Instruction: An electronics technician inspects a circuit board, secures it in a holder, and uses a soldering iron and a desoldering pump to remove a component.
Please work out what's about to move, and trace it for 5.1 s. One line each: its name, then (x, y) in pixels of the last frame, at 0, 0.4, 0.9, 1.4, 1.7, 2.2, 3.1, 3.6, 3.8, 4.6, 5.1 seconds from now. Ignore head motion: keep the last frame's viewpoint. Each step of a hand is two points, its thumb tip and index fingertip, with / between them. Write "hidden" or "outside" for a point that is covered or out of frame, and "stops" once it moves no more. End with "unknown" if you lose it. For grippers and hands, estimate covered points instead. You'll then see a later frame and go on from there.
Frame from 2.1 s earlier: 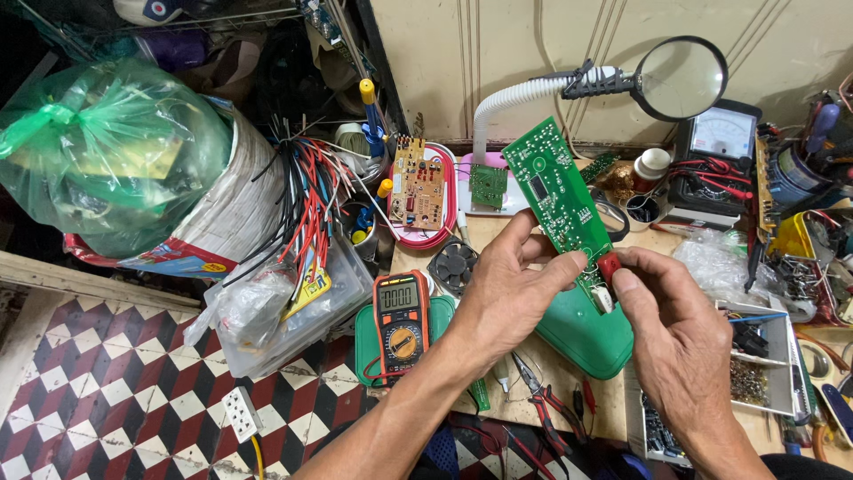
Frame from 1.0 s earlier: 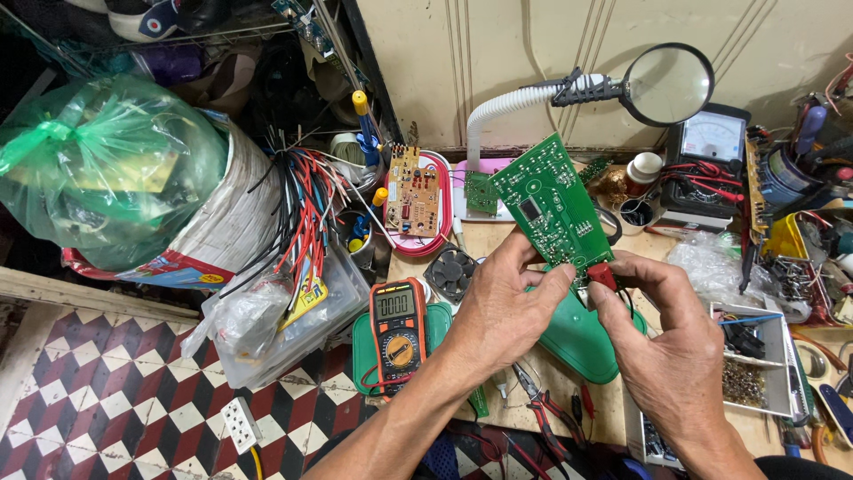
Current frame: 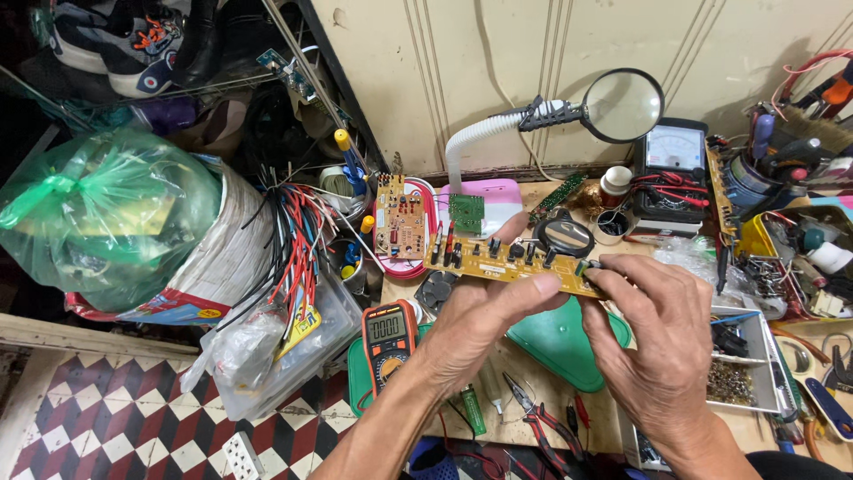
long green and tan circuit board with black wires: (513, 264) (516, 262) (515, 258) (507, 254) (508, 255) (505, 255) (511, 257) (512, 260) (511, 259) (547, 219) (530, 220)
left hand: (549, 279)/(543, 213) (534, 280)/(543, 234) (530, 277)/(544, 270) (525, 274)/(540, 254) (526, 275)/(545, 242) (529, 279)/(547, 236) (522, 274)/(543, 253) (522, 276)/(536, 264) (524, 274)/(541, 261) (546, 277)/(553, 258) (548, 271)/(546, 245)
right hand: (590, 294)/(594, 273) (577, 305)/(603, 266) (569, 306)/(597, 264) (565, 309)/(590, 270) (565, 309)/(590, 271) (565, 310)/(578, 280) (565, 314)/(594, 276) (566, 315)/(586, 285) (564, 315)/(578, 279) (609, 270)/(583, 263) (606, 273)/(595, 254)

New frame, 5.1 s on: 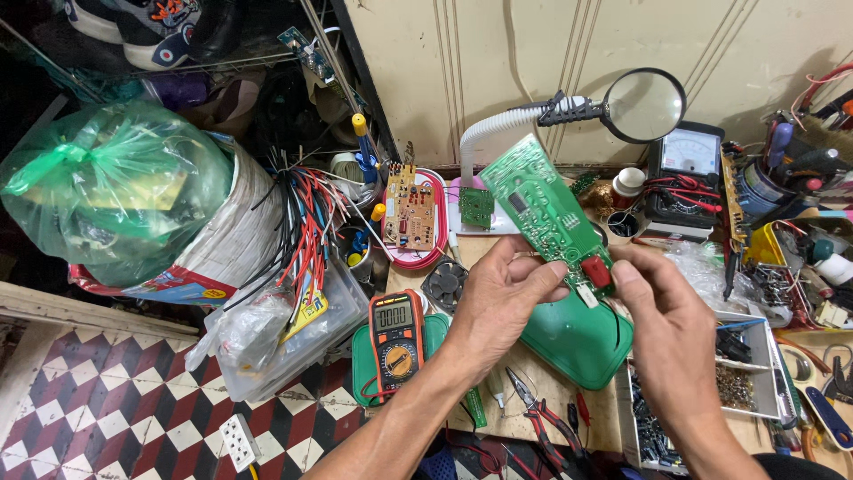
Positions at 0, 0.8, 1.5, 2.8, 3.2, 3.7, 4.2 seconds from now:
long green and tan circuit board with black wires: (548, 213) (542, 217) (546, 221) (542, 219) (536, 219) (537, 220) (528, 212)
left hand: (564, 265)/(562, 239) (572, 273)/(552, 241) (576, 275)/(555, 246) (570, 272)/(547, 260) (563, 267)/(538, 268) (562, 268)/(545, 257) (550, 262)/(537, 250)
right hand: (621, 270)/(610, 251) (598, 281)/(616, 264) (608, 289)/(627, 282) (604, 297)/(613, 280) (597, 298)/(599, 280) (592, 298)/(594, 274) (616, 284)/(617, 272)

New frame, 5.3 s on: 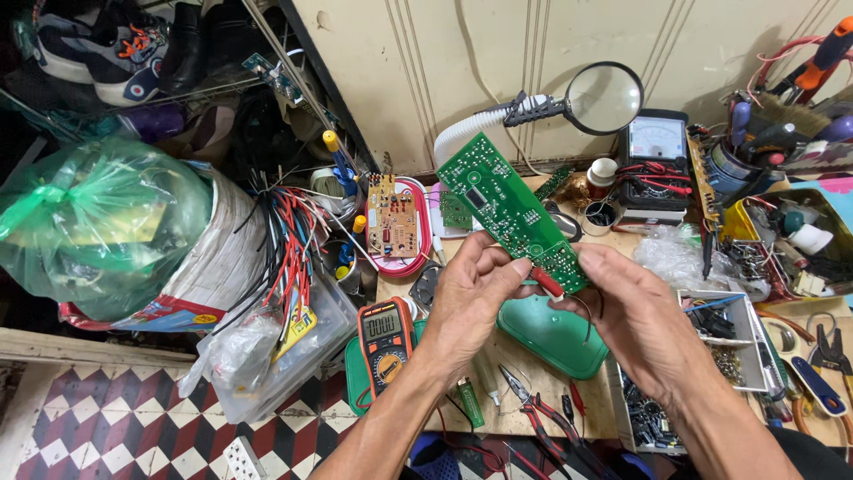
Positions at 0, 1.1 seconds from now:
right hand: (581, 261)/(561, 255) (563, 282)/(571, 262)

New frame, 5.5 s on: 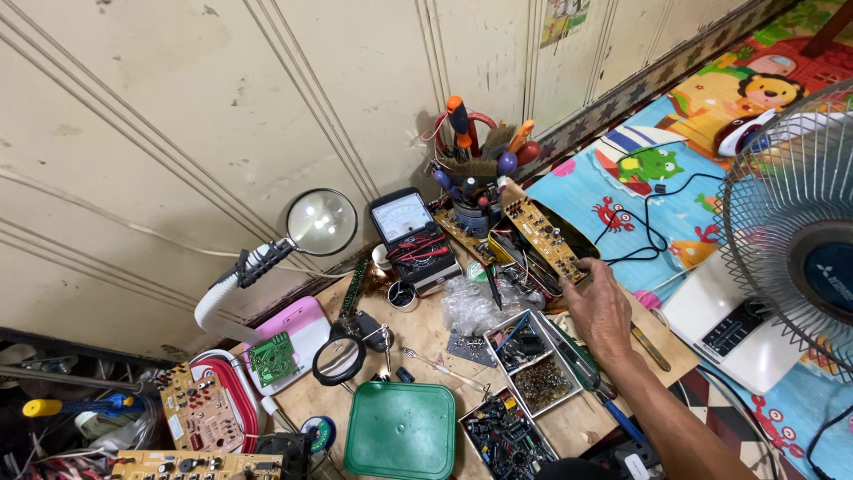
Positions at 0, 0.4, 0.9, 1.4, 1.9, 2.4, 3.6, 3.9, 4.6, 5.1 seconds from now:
long green and tan circuit board with black wires: hidden hidden hidden hidden (215, 472) outside outside outside outside outside
long green and tan circuit board with red capacitor: (464, 237) (464, 237) (464, 237) (456, 227) (487, 269) (444, 311) (407, 345) (406, 346) (351, 444) outside
right hand: (564, 284)/(579, 266) (563, 279)/(582, 258) (484, 266)/(482, 251) (476, 243)/(485, 251) (528, 280)/(514, 279) (510, 342)/(484, 327) (477, 381)/(453, 363) (476, 382)/(454, 363) outside/(444, 439) outside

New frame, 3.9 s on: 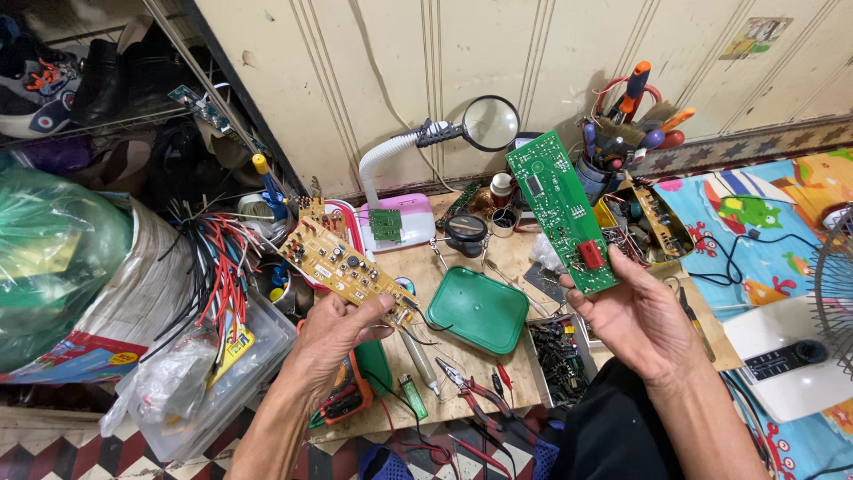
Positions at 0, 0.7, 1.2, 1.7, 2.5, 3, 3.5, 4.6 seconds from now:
long green and tan circuit board with black wires: (346, 272) (349, 272) (317, 251) (308, 239) (323, 266) (310, 253) (311, 240) (390, 222)
long green and tan circuit board with red capacitor: (562, 213) (544, 230) (458, 286) (414, 299) (427, 304) (423, 304) (421, 303) (575, 206)
left hand: (391, 296)/(348, 319) (393, 298)/(371, 310) (358, 240)/(366, 234) (315, 225)/(334, 226) (342, 244)/(346, 248) (330, 233)/(338, 237) (330, 226)/(340, 227) (431, 236)/(443, 251)
right hand: (612, 252)/(592, 240) (579, 284)/(629, 235) (513, 334)/(546, 274) (460, 343)/(494, 281) (456, 338)/(488, 291) (470, 344)/(473, 305) (461, 353)/(477, 293) (577, 223)/(595, 221)

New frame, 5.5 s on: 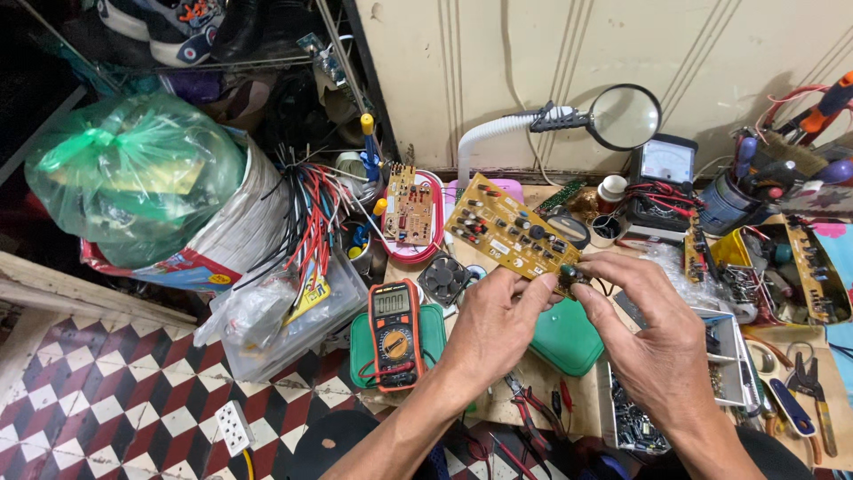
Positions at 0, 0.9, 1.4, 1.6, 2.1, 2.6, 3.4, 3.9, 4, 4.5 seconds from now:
long green and tan circuit board with black wires: (513, 232) (628, 202) (637, 210) (633, 214) (612, 231) (617, 380) (596, 442) (586, 414) (589, 424) (585, 465)
left hand: (552, 278)/(556, 287) (574, 294)/(565, 263) (589, 303)/(563, 253) (583, 304)/(559, 254) (560, 299)/(551, 246) (551, 389)/(583, 301) (555, 410)/(555, 391) (563, 400)/(563, 385) (563, 399)/(567, 390) (553, 407)/(600, 400)
right hand: (583, 293)/(584, 270) (598, 273)/(592, 259) (604, 284)/(587, 261) (597, 283)/(581, 254) (616, 299)/(604, 299) (634, 445)/(628, 335) (626, 441)/(565, 441) (592, 464)/(575, 440) outside/(596, 414) outside/(616, 476)

